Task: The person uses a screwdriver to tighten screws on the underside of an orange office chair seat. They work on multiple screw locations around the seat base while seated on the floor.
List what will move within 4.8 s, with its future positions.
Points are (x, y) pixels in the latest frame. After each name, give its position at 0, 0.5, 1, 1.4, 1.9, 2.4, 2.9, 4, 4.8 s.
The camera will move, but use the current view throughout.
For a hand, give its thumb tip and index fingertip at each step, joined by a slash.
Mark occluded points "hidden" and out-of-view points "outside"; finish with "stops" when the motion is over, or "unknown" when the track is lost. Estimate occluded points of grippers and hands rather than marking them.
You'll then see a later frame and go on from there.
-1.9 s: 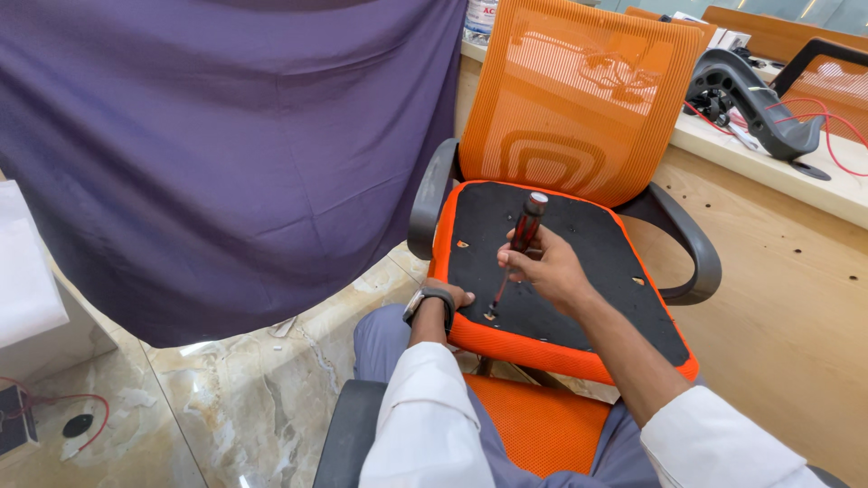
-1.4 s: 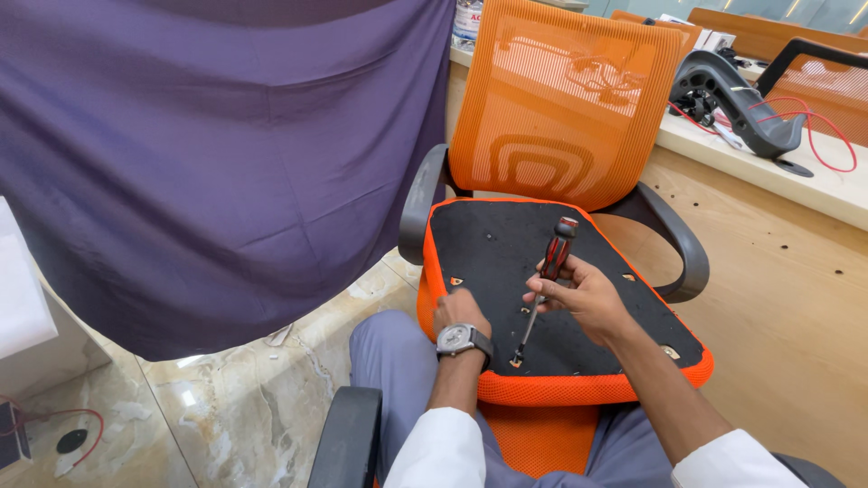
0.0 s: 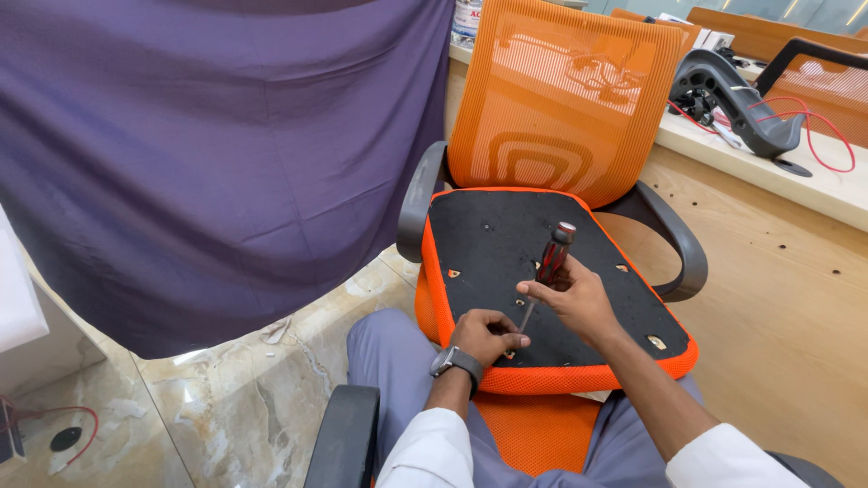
red and black screwdriver: (544, 277) (542, 278) (542, 279) (557, 284) (563, 289) (557, 286) (561, 285) (556, 281) (559, 288)
right hand: (524, 287)/(540, 275) (537, 295)/(536, 269) (539, 290)/(542, 267) (540, 296)/(544, 281) (544, 298)/(547, 279) (543, 297)/(546, 277) (553, 300)/(550, 274) (553, 293)/(555, 269) (539, 290)/(550, 289)

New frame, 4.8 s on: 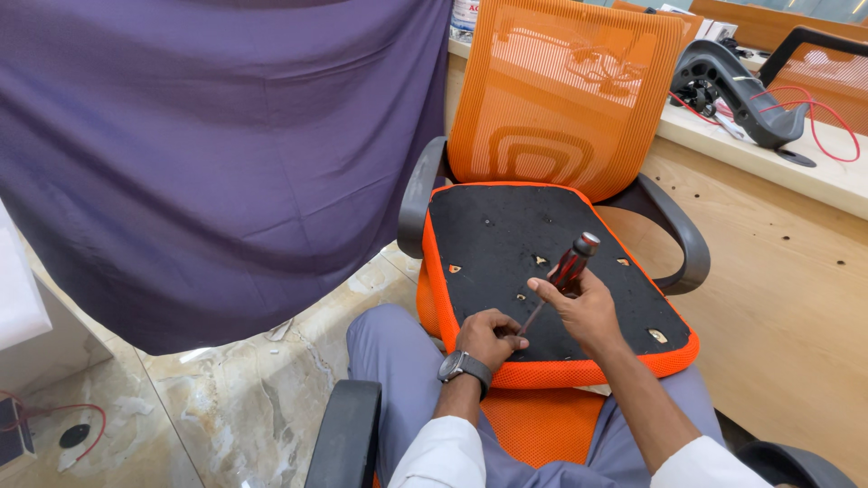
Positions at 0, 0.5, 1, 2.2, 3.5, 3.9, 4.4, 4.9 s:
right hand: (538, 284)/(549, 283) (544, 284)/(550, 272) (563, 282)/(560, 260) (557, 291)/(558, 278) (552, 292)/(564, 278) (553, 297)/(557, 284) (573, 291)/(572, 269) (568, 297)/(566, 271)

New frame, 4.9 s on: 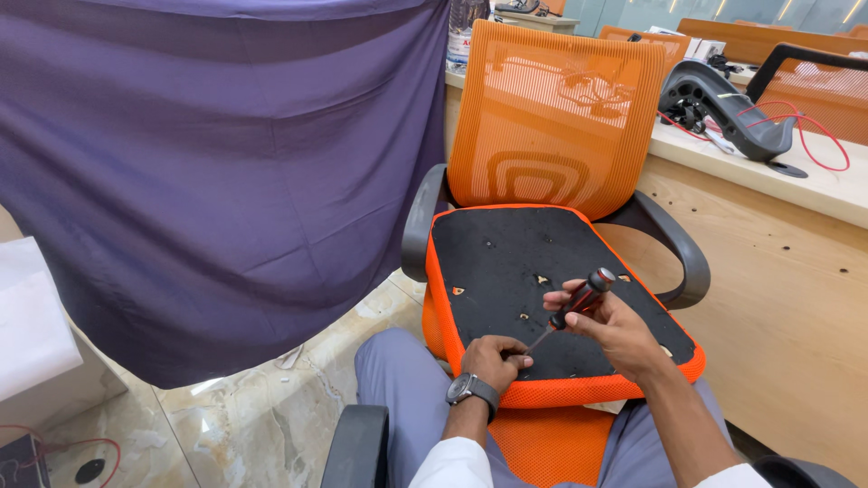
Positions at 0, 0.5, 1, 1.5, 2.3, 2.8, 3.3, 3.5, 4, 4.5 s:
right hand: (570, 316)/(567, 291) (569, 314)/(569, 284) (576, 314)/(572, 287) (575, 315)/(569, 287) (557, 306)/(567, 288) (554, 309)/(562, 291) (565, 307)/(567, 285) (557, 303)/(565, 288) (549, 304)/(562, 300) (547, 307)/(562, 305)

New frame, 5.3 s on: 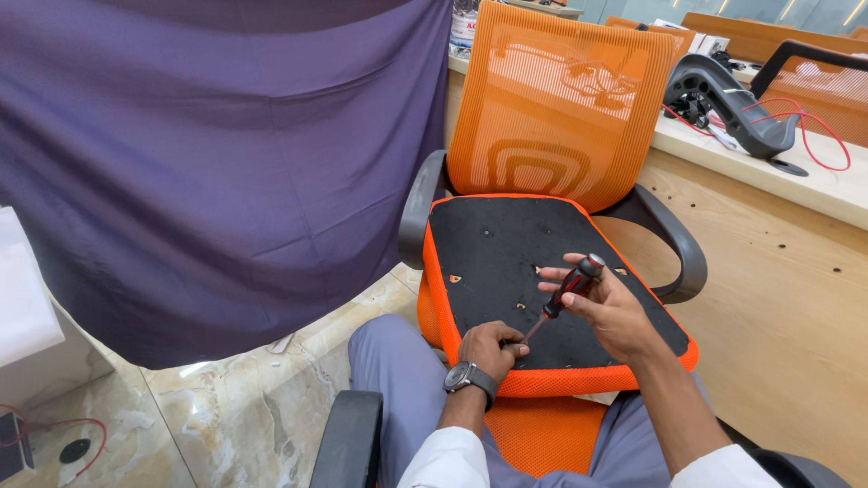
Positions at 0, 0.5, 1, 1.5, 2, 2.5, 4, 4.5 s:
right hand: (562, 296)/(567, 263) (561, 290)/(565, 263) (550, 293)/(553, 261) (541, 295)/(551, 277) (538, 297)/(556, 296) (539, 294)/(555, 292) (550, 297)/(548, 272) (537, 294)/(547, 284)

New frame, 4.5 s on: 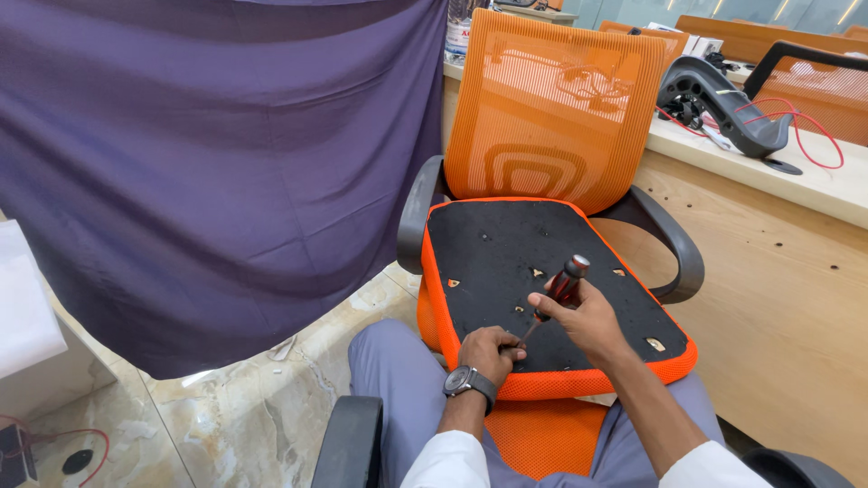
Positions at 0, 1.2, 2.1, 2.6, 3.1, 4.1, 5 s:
right hand: (534, 297)/(544, 287) (526, 294)/(545, 294) (531, 294)/(534, 278) (537, 301)/(543, 282) (534, 308)/(528, 270) (538, 312)/(542, 296) (545, 312)/(541, 288)

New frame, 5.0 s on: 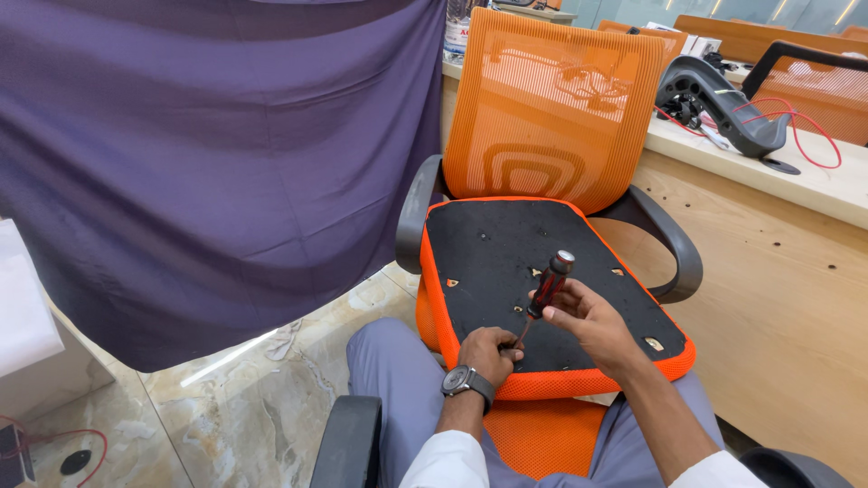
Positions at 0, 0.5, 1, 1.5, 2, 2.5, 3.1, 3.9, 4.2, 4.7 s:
red and black screwdriver: (541, 298) (552, 301) (552, 301) (555, 302) (553, 301) (551, 299) (558, 305) (550, 299) (561, 310) (558, 306)
right hand: (546, 310)/(542, 287) (556, 307)/(551, 279) (561, 304)/(558, 277) (556, 301)/(560, 273) (550, 308)/(560, 267) (551, 302)/(553, 277) (549, 305)/(561, 273) (551, 303)/(556, 270) (546, 308)/(554, 284) (552, 300)/(556, 281)

